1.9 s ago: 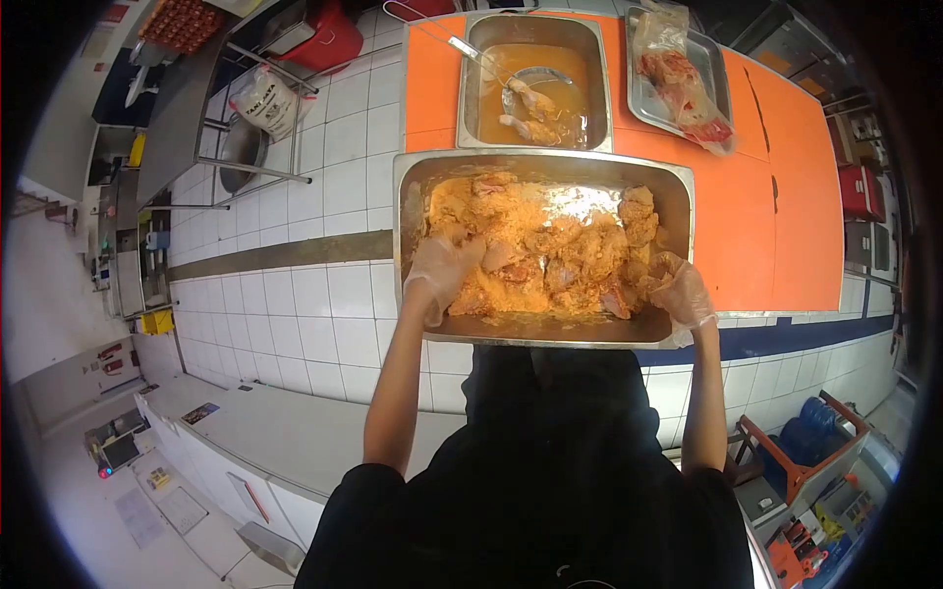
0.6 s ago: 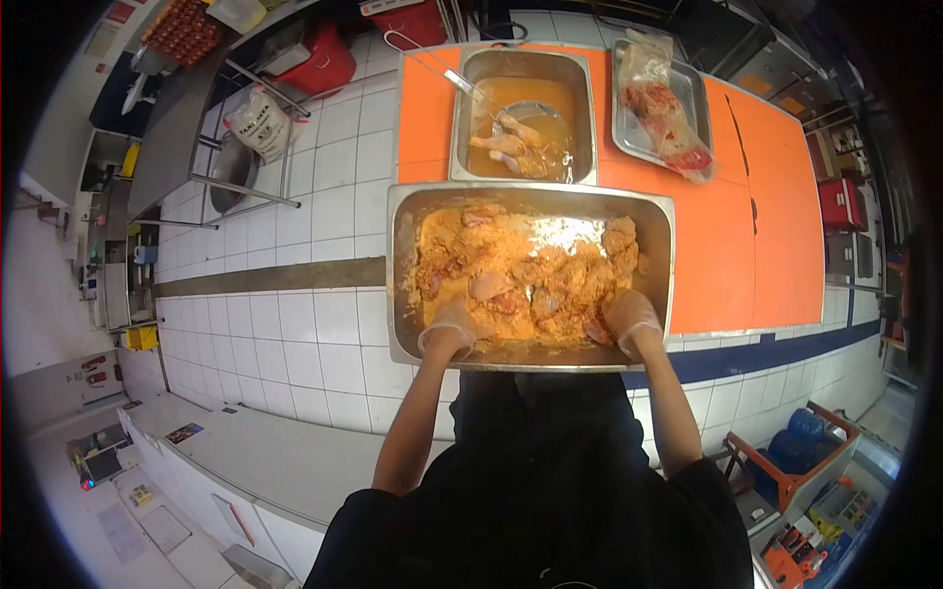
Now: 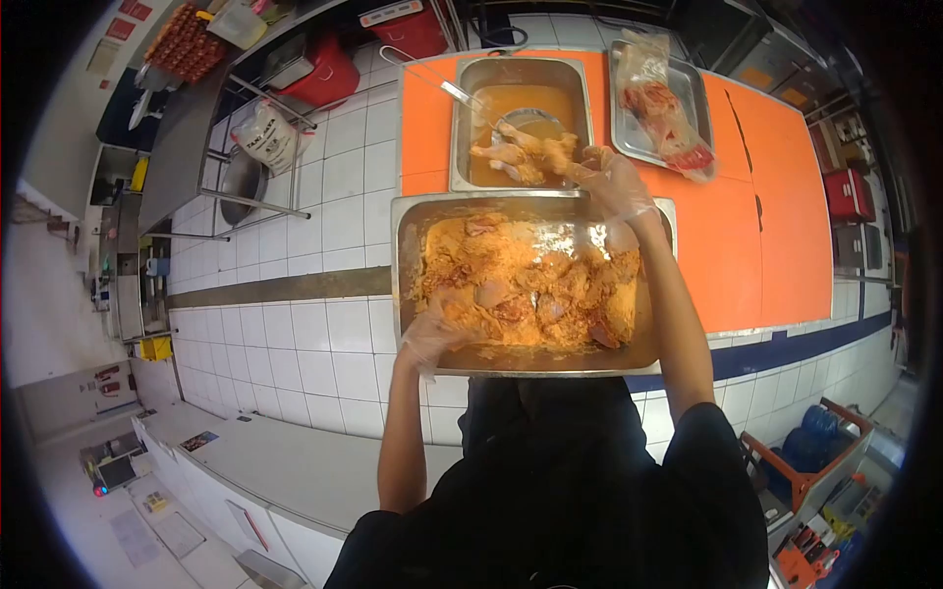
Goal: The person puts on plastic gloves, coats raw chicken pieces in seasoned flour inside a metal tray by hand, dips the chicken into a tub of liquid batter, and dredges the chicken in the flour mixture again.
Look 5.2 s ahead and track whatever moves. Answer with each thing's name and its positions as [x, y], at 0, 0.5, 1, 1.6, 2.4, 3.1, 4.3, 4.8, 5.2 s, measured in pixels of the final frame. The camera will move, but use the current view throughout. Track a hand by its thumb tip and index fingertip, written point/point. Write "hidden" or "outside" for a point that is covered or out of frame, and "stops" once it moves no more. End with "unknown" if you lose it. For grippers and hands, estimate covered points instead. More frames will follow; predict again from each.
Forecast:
flour-coated chicken piece: [461, 311] [513, 153] [506, 154] hidden hidden hidden hidden hidden hidden
flour-coated chicken piece: [551, 308] [549, 281] [571, 139] [555, 135] hidden hidden hidden hidden hidden
flour-coated chicken piece: [482, 227] [482, 227] [482, 227] [484, 231] [517, 161] hidden hidden hidden hidden
flour-coated chicken piece: hidden [453, 272] [453, 272] [432, 287] [460, 285] [523, 129] hidden hidden hidden
pink floured chicken piece: hidden hidden hidden hidden hidden [493, 306] [476, 270] [524, 115] [531, 117]
left hand: [476, 339]/[464, 301] [535, 175]/[507, 135] [490, 160]/[484, 147] [464, 302]/[434, 266] [468, 298]/[454, 272] [535, 141]/[516, 118] [496, 288]/[482, 255] [544, 141]/[513, 105] [515, 326]/[520, 298]
right hand: [579, 169]/[584, 170] [540, 278]/[552, 267] [568, 139]/[576, 149] [486, 267]/[486, 227] [537, 172]/[548, 138] [545, 316]/[548, 288] [577, 170]/[583, 172] [547, 250]/[559, 249] [563, 168]/[589, 150]

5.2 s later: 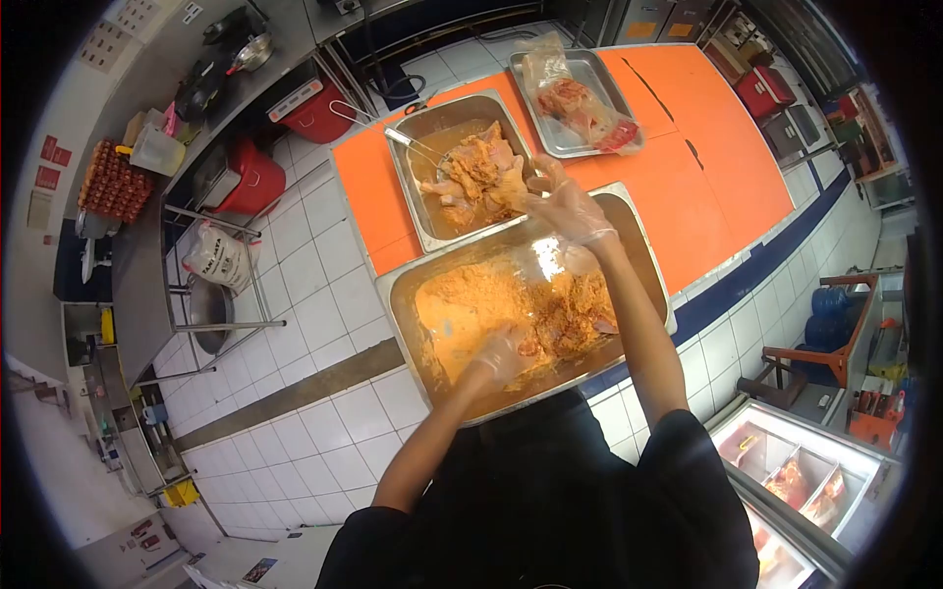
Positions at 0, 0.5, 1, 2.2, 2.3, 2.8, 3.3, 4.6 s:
left hand: [529, 352]/[523, 325] [533, 359]/[519, 349] [525, 355]/[504, 337] [569, 362]/[575, 319] [563, 359]/[571, 319] [554, 355]/[556, 337] [501, 355]/[497, 338] [505, 361]/[498, 343]
right hand: [525, 196]/[538, 169] [566, 307]/[570, 292] [546, 212]/[556, 196] [619, 318]/[626, 318] [598, 296]/[612, 294] [516, 220]/[525, 201] [554, 328]/[567, 322] [522, 242]/[521, 209]

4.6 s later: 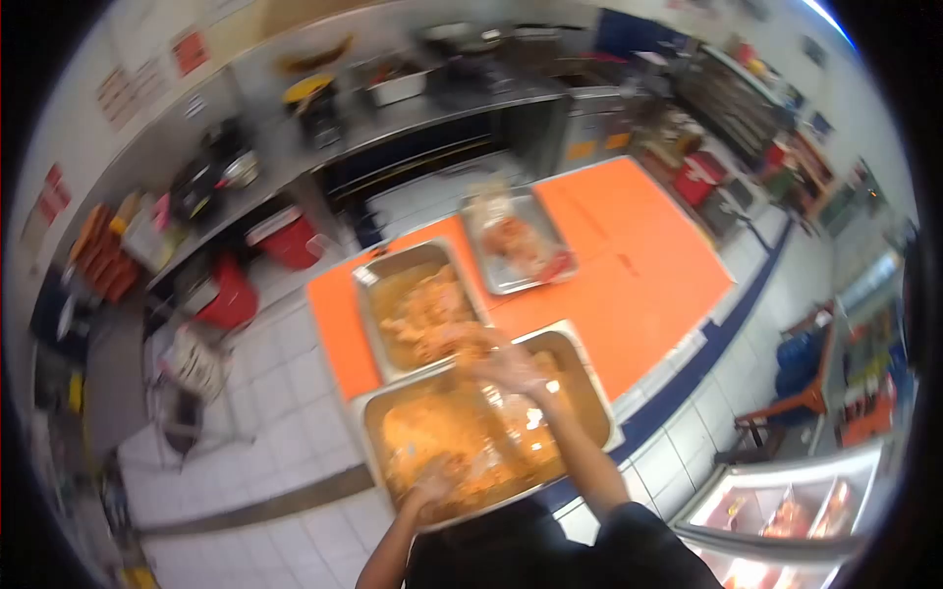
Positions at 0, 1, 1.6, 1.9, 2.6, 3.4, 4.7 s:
long-handled wire mesh strainer: [380, 292] [380, 292] [380, 292] [380, 292] [380, 292] [380, 292] [414, 329]
large flour-coated chicken piece: [544, 364] [542, 386] [464, 324] hidden hidden hidden hidden
left hand: [465, 474]/[457, 460] [474, 338]/[460, 322] [460, 458]/[437, 427] [417, 425]/[405, 407] [333, 377]/[372, 362] [218, 212]/[234, 209] [298, 183]/[315, 187]
right hand: [466, 371]/[465, 345] [541, 379]/[547, 373] [455, 328]/[470, 306] [444, 407]/[450, 404] [435, 476]/[442, 472] [321, 242]/[336, 248] [308, 331]/[340, 318]

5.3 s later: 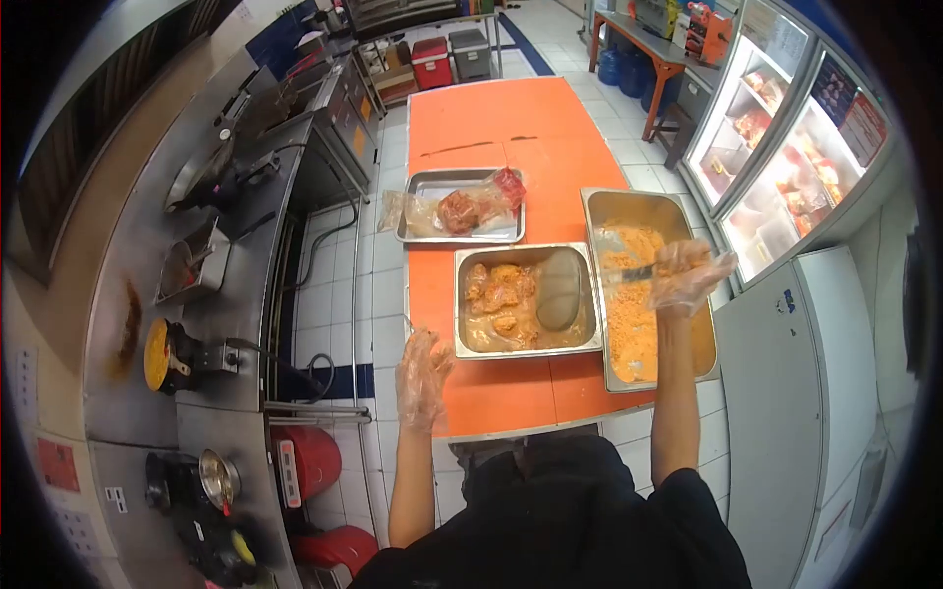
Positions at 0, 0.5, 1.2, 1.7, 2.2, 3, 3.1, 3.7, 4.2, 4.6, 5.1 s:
long-handled wire mesh strainer: [585, 283] [529, 285] [578, 288] [573, 284] [526, 292] [498, 289] [497, 292] [575, 280] [585, 277] [588, 284] [558, 253]
left hand: [422, 342]/[427, 328] [417, 373]/[415, 358] [429, 365]/[429, 350] [439, 342]/[440, 325] [414, 372]/[413, 358] [409, 382]/[410, 367] [411, 380]/[411, 365] [414, 371]/[417, 356] [417, 361]/[419, 347] [430, 356]/[430, 342] [529, 311]/[502, 294]
right hand: [740, 255]/[694, 268] [643, 205]/[612, 229] [703, 221]/[675, 230] [698, 208]/[662, 237] [623, 218]/[589, 240] [579, 198]/[554, 215] [559, 203]/[541, 218] [676, 195]/[651, 217] [685, 184]/[659, 218] [651, 221]/[632, 234] [672, 217]/[644, 219]

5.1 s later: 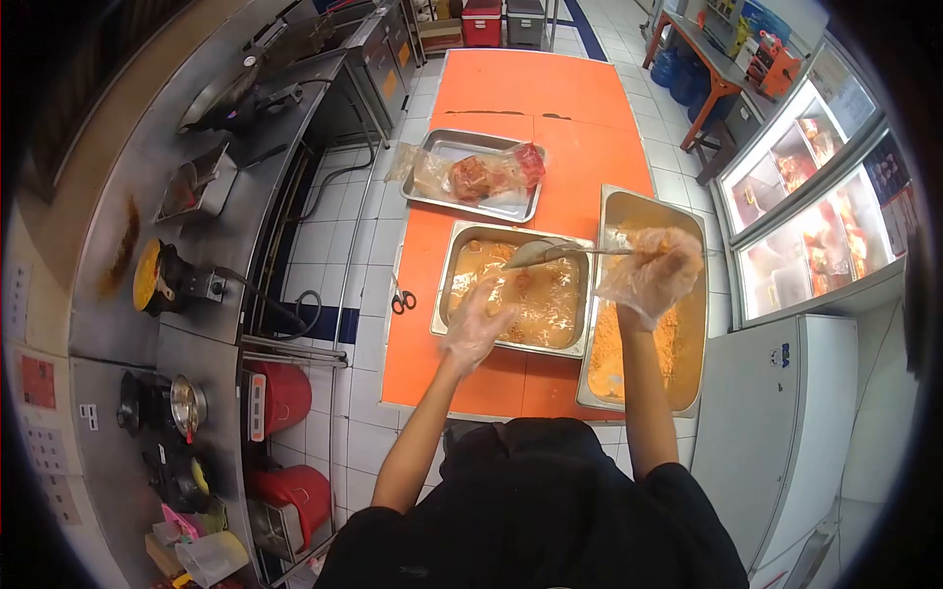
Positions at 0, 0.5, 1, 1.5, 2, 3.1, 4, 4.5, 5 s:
long-handled wire mesh strainer: [560, 250] [593, 270] [572, 271] [561, 260] [576, 262] [552, 284] [544, 312] stops
left hand: [513, 306]/[491, 280] [563, 260]/[554, 253] [535, 275]/[530, 253] [434, 314]/[427, 311] [442, 319]/[444, 319] [473, 341]/[442, 329] [470, 337]/[428, 338] [504, 325]/[488, 299] [499, 320]/[491, 295]
right hand: [691, 255]/[659, 245] [711, 303]/[740, 282] [570, 284]/[586, 272] [559, 264]/[568, 251] [595, 284]/[593, 273] [569, 294]/[572, 291] [537, 311]/[558, 312] [546, 311]/[559, 310] [555, 317]/[548, 311]

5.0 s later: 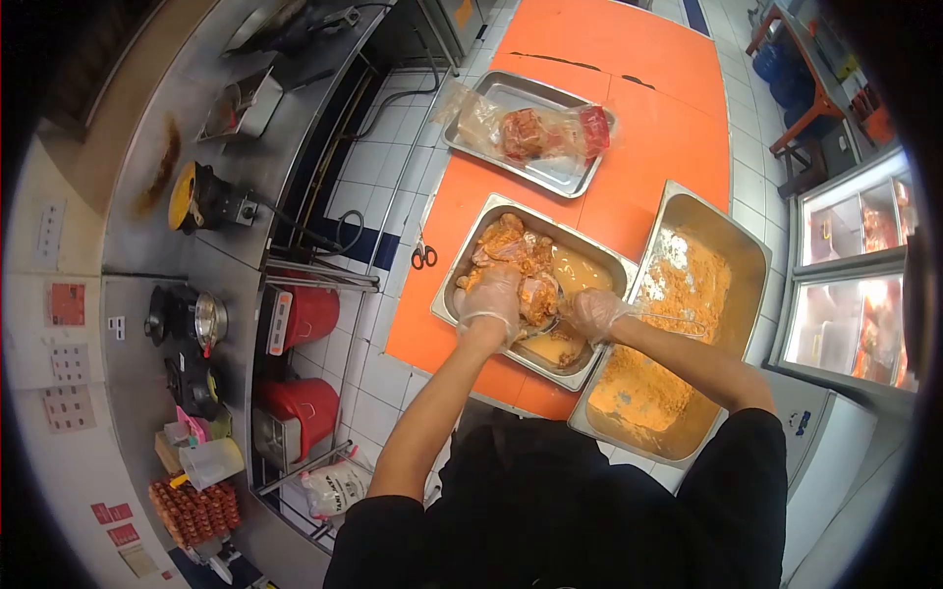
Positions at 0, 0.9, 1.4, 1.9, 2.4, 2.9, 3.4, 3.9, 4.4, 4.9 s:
wet battered chicken piece: [501, 275] [503, 236] [496, 247] [692, 308] [678, 335] stops
wet battered chicken piece: hidden hidden hidden hidden [546, 283] [536, 281] [504, 260] [527, 254] [531, 260] [706, 300]
left hand: [507, 313]/[507, 282] [553, 266]/[551, 233] [547, 295]/[553, 262] [714, 341]/[723, 313] [553, 319]/[561, 268] [536, 295]/[545, 277] [518, 274]/[516, 251] [537, 272]/[536, 253] [537, 278]/[539, 261] [696, 304]/[704, 300]
right hand: [574, 320]/[569, 310] [576, 330]/[581, 330] [572, 330]/[574, 324] [563, 322]/[565, 313] [576, 322]/[582, 325] [576, 317]/[581, 320] [574, 314]/[579, 322] [571, 316]/[577, 323] [570, 319]/[576, 323] [567, 318]/[569, 317]

